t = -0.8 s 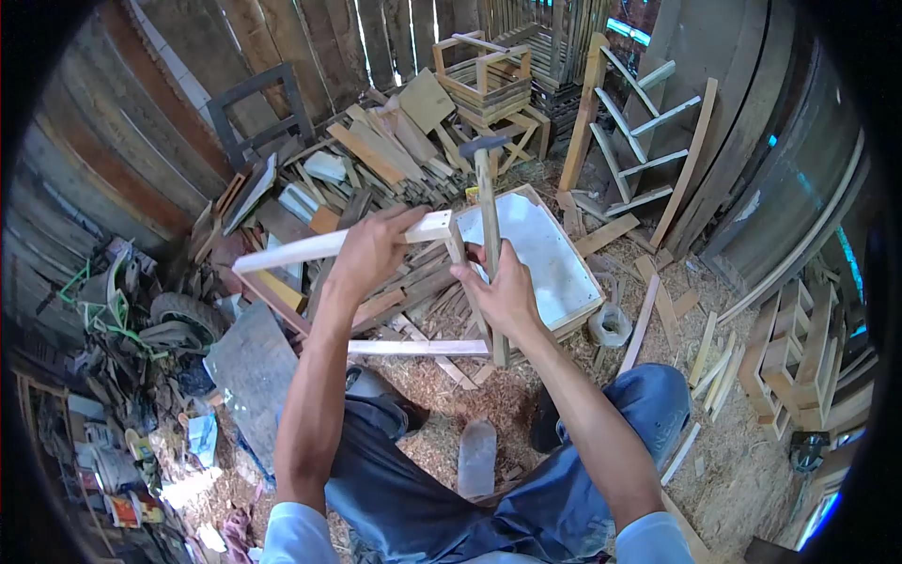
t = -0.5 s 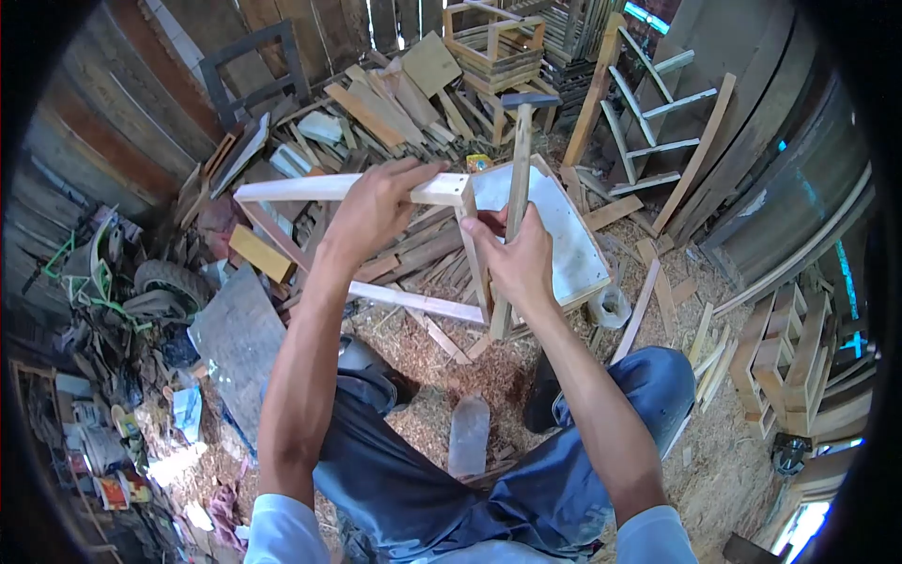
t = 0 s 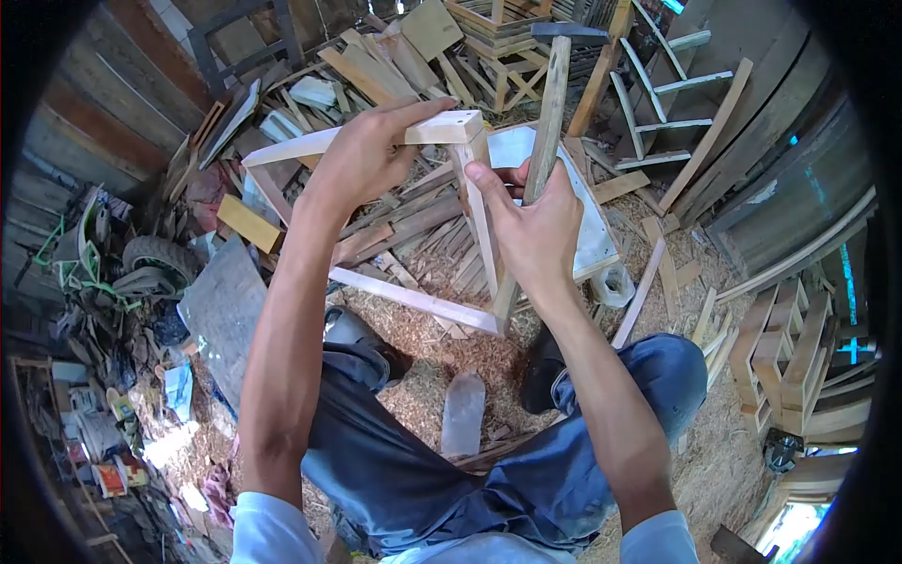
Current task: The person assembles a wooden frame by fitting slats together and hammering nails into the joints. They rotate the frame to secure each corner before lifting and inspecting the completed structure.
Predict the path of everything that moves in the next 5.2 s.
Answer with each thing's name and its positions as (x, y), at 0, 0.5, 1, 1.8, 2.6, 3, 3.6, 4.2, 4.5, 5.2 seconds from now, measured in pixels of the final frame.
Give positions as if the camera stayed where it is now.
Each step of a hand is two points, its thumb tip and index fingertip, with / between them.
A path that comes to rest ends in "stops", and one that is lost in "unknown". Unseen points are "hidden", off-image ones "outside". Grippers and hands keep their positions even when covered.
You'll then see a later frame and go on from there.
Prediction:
pale rectangular wooden frame: (388, 219) (419, 229) (418, 222) (408, 239) (423, 52) (544, 21) (556, 67) (543, 233) (576, 251) (587, 229)
hammer with wooden handle: (544, 148) (544, 155) (552, 157) (575, 162) (735, 157) (760, 194) (759, 170) (725, 222) (745, 245) (721, 268)
left hand: (397, 149)/(446, 102) (412, 150)/(446, 114) (437, 148)/(461, 120) (401, 172)/(419, 138) unknown
right hand: (468, 171)/(521, 182) (461, 177)/(514, 176) (489, 171)/(520, 179) (522, 194)/(550, 201) (684, 133)/(699, 132) (780, 140)/(766, 139) (752, 149)/(736, 145) (711, 209)/(688, 197) (733, 252)/(719, 245) (700, 265)/(700, 270)

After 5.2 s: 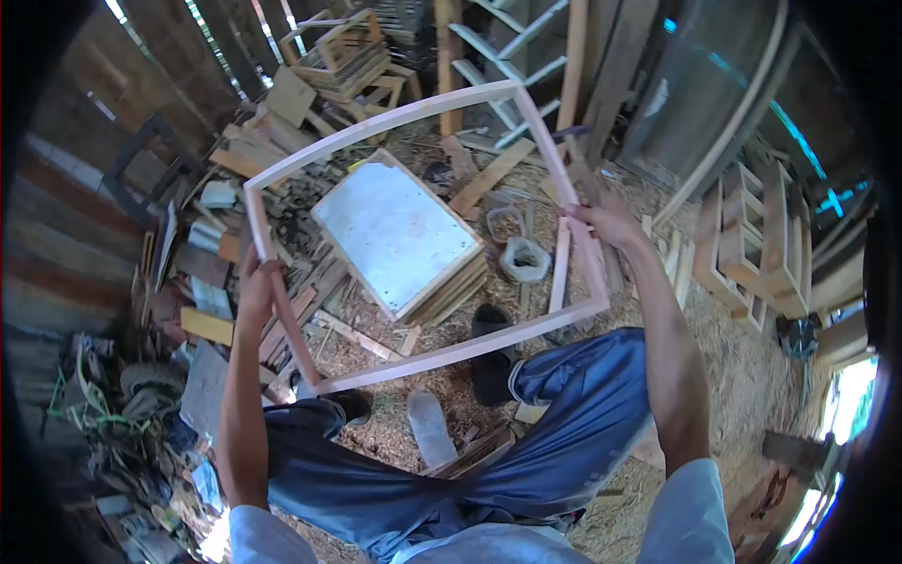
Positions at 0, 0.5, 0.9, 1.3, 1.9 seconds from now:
pale rectangular wooden frame: (423, 237) (358, 246) (346, 264) (328, 235) (192, 297)
hammer with wooden handle: (595, 204) (530, 170) (503, 202) (514, 160) (256, 191)
left hand: (275, 263)/(271, 240) (246, 289)/(239, 267) (238, 296)/(234, 280) (213, 284)/(210, 270) (172, 375)/(158, 365)
right hand: (565, 213)/(574, 217) (503, 184)/(514, 181) (480, 211)/(497, 203) (493, 166)/(499, 169) (251, 209)/(260, 200)

